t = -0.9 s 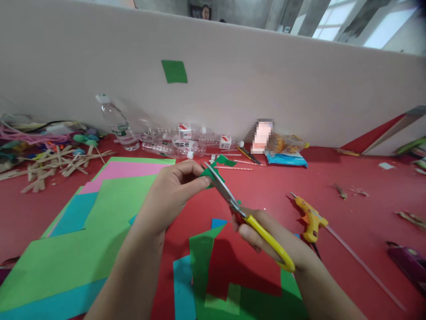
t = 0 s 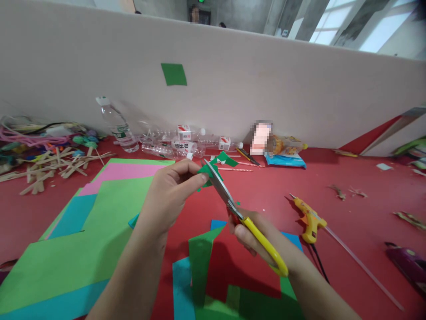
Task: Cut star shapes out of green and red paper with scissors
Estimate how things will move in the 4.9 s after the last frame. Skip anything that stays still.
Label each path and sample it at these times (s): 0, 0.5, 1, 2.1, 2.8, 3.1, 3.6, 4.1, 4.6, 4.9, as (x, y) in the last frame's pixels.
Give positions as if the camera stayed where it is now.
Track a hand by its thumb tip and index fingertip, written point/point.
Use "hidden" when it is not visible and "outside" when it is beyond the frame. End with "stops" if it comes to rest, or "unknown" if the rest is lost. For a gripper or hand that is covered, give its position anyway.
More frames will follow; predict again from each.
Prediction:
scissors with yellow and red handles: (236, 212) (236, 213) (235, 213) (235, 211) (244, 207) (245, 208) (241, 211) (240, 210) (242, 207) (241, 207)
dark green paper strip with cutouts: (212, 170) (211, 170) (210, 171) (211, 171) (220, 179) (221, 178) (217, 175) (216, 175) (220, 174) (220, 173)
left hand: (208, 176)/(205, 179) (205, 177)/(202, 183) (206, 177)/(201, 183) (205, 175)/(202, 182) (211, 176)/(208, 191) (209, 177)/(208, 190) (206, 176)/(204, 189) (206, 176)/(203, 190) (213, 175)/(207, 192) (213, 174)/(207, 191)
right hand: (232, 227)/(240, 237) (231, 225)/(242, 238) (230, 223)/(243, 237) (230, 223)/(244, 235) (247, 223)/(248, 233) (245, 228)/(251, 232) (239, 226)/(248, 234) (239, 225)/(248, 232) (243, 222)/(243, 234) (239, 217)/(244, 233)

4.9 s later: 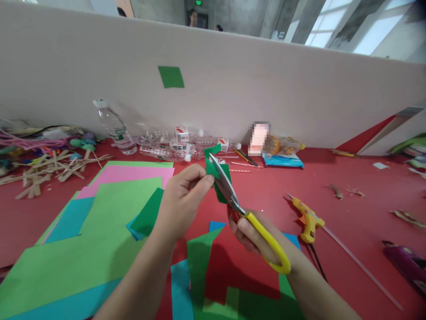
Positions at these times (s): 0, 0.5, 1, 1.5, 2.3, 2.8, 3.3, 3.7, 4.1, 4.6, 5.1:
dark green paper strip with cutouts: (216, 175) (216, 176) (209, 169) (203, 164) (200, 166) (202, 161) stops
left hand: (209, 176)/(204, 193) (208, 176)/(202, 193) (200, 171)/(201, 178) (201, 170)/(199, 173) (200, 175)/(198, 179) (202, 171)/(200, 178) stops
right hand: (235, 218)/(241, 234) (236, 219)/(245, 234) (233, 220)/(244, 233) (226, 224)/(237, 235) (230, 225)/(242, 238) (230, 224)/(241, 238) (231, 227)/(239, 238) (230, 225)/(241, 237) stops

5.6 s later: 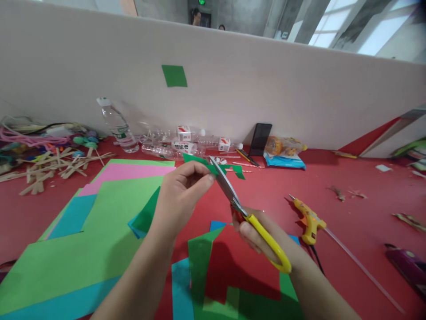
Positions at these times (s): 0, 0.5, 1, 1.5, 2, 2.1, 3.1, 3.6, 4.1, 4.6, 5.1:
scissors with yellow and red handles: (240, 209) (240, 210) (239, 208) (240, 209) (237, 211) (237, 211) (237, 210) (233, 208) (229, 203) (240, 192) (246, 190)
dark green paper strip with cutouts: (210, 166) (215, 172) (215, 172) (216, 171) (213, 174) (213, 174) (214, 167) (211, 167) (209, 177) (201, 198) (204, 204)
left hand: (211, 176)/(208, 181) (207, 171)/(202, 170) (210, 170)/(203, 172) (211, 171)/(206, 172) (209, 170)/(203, 174) (209, 169)/(203, 174) (214, 173)/(206, 176) (211, 171)/(203, 173) (213, 171)/(205, 176) (205, 196)/(200, 195) (228, 218)/(229, 216)
right hand: (238, 224)/(246, 235) (238, 224)/(249, 233) (233, 220)/(246, 232) (235, 222)/(248, 232) (232, 220)/(245, 235) (233, 220)/(245, 235) (229, 220)/(244, 232) (232, 215)/(239, 235) (224, 205)/(228, 229) (238, 195)/(236, 217) (230, 209)/(237, 212)

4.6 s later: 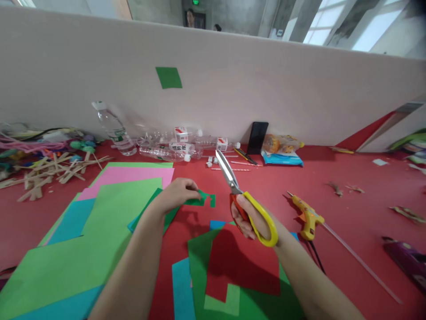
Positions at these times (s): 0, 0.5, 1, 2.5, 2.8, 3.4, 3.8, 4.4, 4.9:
scissors with yellow and red handles: (238, 191) (243, 189) (259, 180) (233, 206) stops
dark green paper strip with cutouts: (199, 198) (201, 203) (205, 211) stops
small green paper star: hidden (229, 213) (238, 200) (209, 168) stops
left hand: (203, 197)/(198, 195) (226, 217)/(227, 216) (238, 201)/(235, 206) (208, 172)/(207, 179) stops
right hand: (235, 194)/(234, 216) (228, 208)/(235, 211) (239, 196)/(243, 203) (231, 222)/(234, 230) (231, 220)/(235, 229) (230, 220)/(238, 230) (230, 216)/(239, 231) (228, 214)/(241, 231) (227, 215)/(240, 230)

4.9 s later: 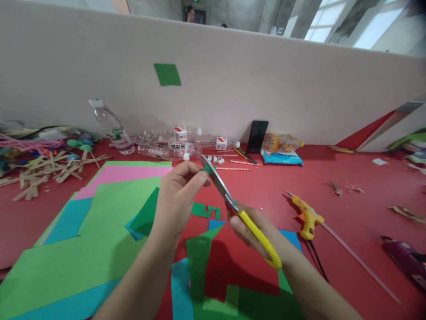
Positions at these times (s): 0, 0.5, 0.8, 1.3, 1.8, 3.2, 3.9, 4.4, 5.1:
scissors with yellow and red handles: (232, 205) (234, 207) (235, 207) (237, 208) (235, 207) (229, 199) (254, 179) (250, 184) (241, 188)
small green paper star: (208, 168) (208, 172) (209, 172) (208, 176) (210, 172) (192, 166) (227, 205) stops
left hand: (205, 172)/(203, 178) (203, 174)/(204, 178) (208, 174)/(205, 180) (207, 176)/(204, 181) (208, 175)/(206, 181) (195, 170)/(193, 174) (223, 199)/(225, 201) (197, 193)/(202, 191) (195, 211)/(198, 205)
right hand: (226, 215)/(239, 230) (231, 222)/(241, 233) (233, 220)/(240, 232) (232, 223)/(244, 232) (232, 218)/(241, 232) (227, 201)/(230, 224) (248, 182)/(249, 201) (241, 186)/(246, 203) (233, 193)/(239, 207)

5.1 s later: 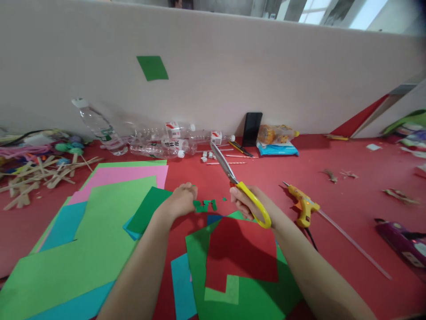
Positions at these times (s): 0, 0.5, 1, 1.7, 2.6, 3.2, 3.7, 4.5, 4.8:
scissors with yellow and red handles: (236, 182) (243, 175) (249, 175) (232, 200) stops
dark green paper strip with cutouts: (200, 205) (216, 198) hidden hidden hidden hidden hidden hidden hidden
left hand: (192, 208)/(195, 202) (225, 196)/(217, 191) (208, 175)/(203, 180) (201, 175)/(201, 184) (197, 175)/(197, 181) (197, 173)/(196, 184) stops
right hand: (227, 188)/(235, 201) (228, 190)/(242, 200) (242, 191)/(245, 202) (227, 216)/(242, 221) (223, 214)/(240, 222) (223, 213)/(237, 223) (223, 213)/(238, 223) (222, 212)/(241, 221) (223, 213)/(240, 220)

